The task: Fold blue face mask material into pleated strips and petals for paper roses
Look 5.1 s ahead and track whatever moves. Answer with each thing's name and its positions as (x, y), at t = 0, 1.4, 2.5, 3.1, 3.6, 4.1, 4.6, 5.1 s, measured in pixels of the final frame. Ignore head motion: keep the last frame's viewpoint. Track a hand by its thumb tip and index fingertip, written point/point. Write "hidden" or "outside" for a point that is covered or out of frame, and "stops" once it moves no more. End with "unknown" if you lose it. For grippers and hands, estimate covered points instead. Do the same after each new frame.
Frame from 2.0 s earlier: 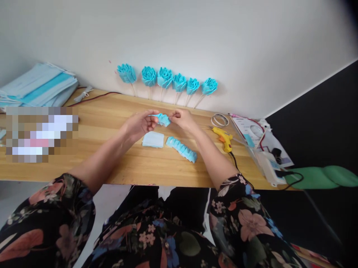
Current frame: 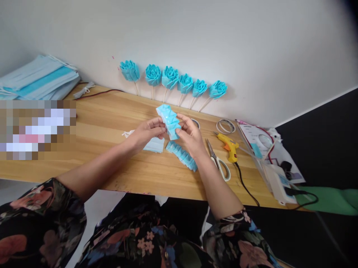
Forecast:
blue pleated mask strip: (169, 121) (172, 127) (173, 137) (173, 137) (173, 141) (166, 117) (164, 110) (155, 114)
left hand: (167, 130)/(170, 126) (167, 125)/(169, 123) (169, 127)/(165, 134) (169, 131)/(163, 136) (171, 134)/(165, 138) (158, 112)/(154, 118) (152, 109)/(151, 113) (146, 117)/(148, 113)
right hand: (175, 128)/(175, 115) (173, 128)/(172, 117) (174, 129)/(172, 116) (176, 127)/(176, 115) (178, 125)/(179, 112) (185, 120)/(180, 111) (179, 124)/(179, 112) (189, 118)/(188, 111)

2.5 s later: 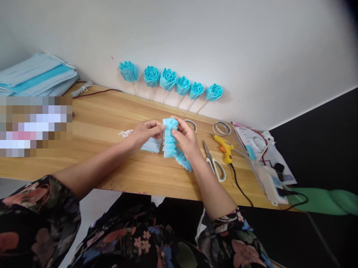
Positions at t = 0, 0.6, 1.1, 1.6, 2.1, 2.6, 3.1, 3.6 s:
blue pleated mask strip: (170, 138) (170, 138) (170, 141) (164, 118) (162, 111) (153, 115) stops
left hand: (166, 127)/(162, 134) (166, 132)/(160, 137) (168, 135)/(162, 138) (155, 113)/(151, 118) (150, 110)/(149, 114) (144, 118)/(146, 113) (139, 109)/(137, 104) (140, 109)/(138, 104)
right hand: (171, 130)/(169, 117) (173, 127)/(173, 116) (175, 126)/(176, 113) (181, 121)/(177, 112) (176, 125)/(176, 114) (185, 120)/(185, 113) (187, 121)/(183, 116) (187, 120)/(184, 117)

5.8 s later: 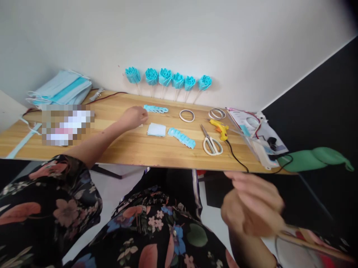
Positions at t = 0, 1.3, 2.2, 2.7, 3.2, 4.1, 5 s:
left hand: (147, 118)/(145, 118) (160, 109)/(164, 108) (157, 110)/(162, 111) (156, 113)/(160, 115) (156, 113)/(159, 116) (142, 101)/(146, 104) (144, 104)/(142, 109)

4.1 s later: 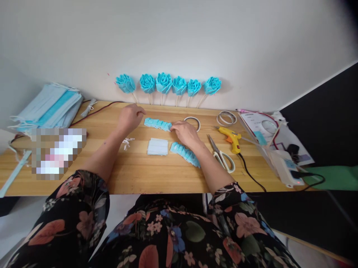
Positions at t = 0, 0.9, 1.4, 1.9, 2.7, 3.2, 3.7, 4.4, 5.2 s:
blue pleated mask strip: (158, 124) (158, 124) (159, 124) (160, 123) (159, 122) (165, 126) (172, 125) (167, 125) (167, 126)
left hand: (139, 113)/(145, 114) (143, 115)/(141, 120) (147, 117)/(146, 119) (152, 116)/(151, 111) (151, 117)/(152, 110) (166, 122)/(168, 113) (169, 125)/(170, 122) (165, 123)/(161, 127) (165, 123)/(159, 127)
right hand: (177, 129)/(170, 131) (177, 129)/(170, 132) (177, 129)/(170, 132) (177, 129)/(170, 132) (178, 124)/(173, 121) (169, 125)/(165, 113) (175, 119)/(173, 108) (172, 123)/(169, 111) (171, 124)/(168, 115)

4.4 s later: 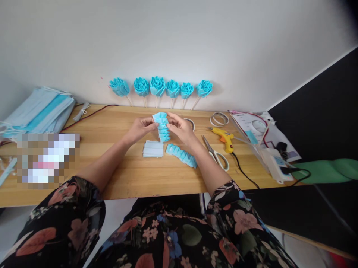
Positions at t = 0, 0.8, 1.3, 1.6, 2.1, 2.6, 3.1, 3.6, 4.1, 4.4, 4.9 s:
right hand: (167, 125)/(163, 113) (165, 126)/(162, 117) (165, 126)/(163, 114) (166, 125)/(163, 115) (165, 127)/(162, 116) (169, 122)/(167, 120) (168, 122)/(164, 121) (167, 122)/(167, 124) (168, 122)/(167, 122) (166, 122)/(166, 120) (167, 122)/(167, 124)

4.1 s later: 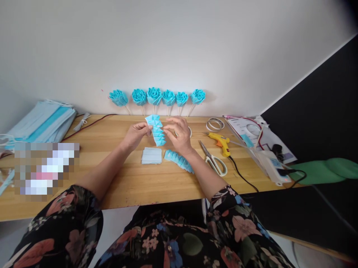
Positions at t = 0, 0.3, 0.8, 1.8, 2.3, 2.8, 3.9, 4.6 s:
left hand: (153, 126)/(149, 134) (154, 128)/(150, 135) (153, 128)/(155, 134) (155, 128)/(158, 132) stops
right hand: (165, 129)/(164, 129) (163, 129)/(162, 127) (164, 129)/(164, 131) (164, 129)/(163, 128) (164, 129)/(162, 128) (162, 130)/(161, 129) (164, 129)/(166, 120) (164, 129)/(162, 120)

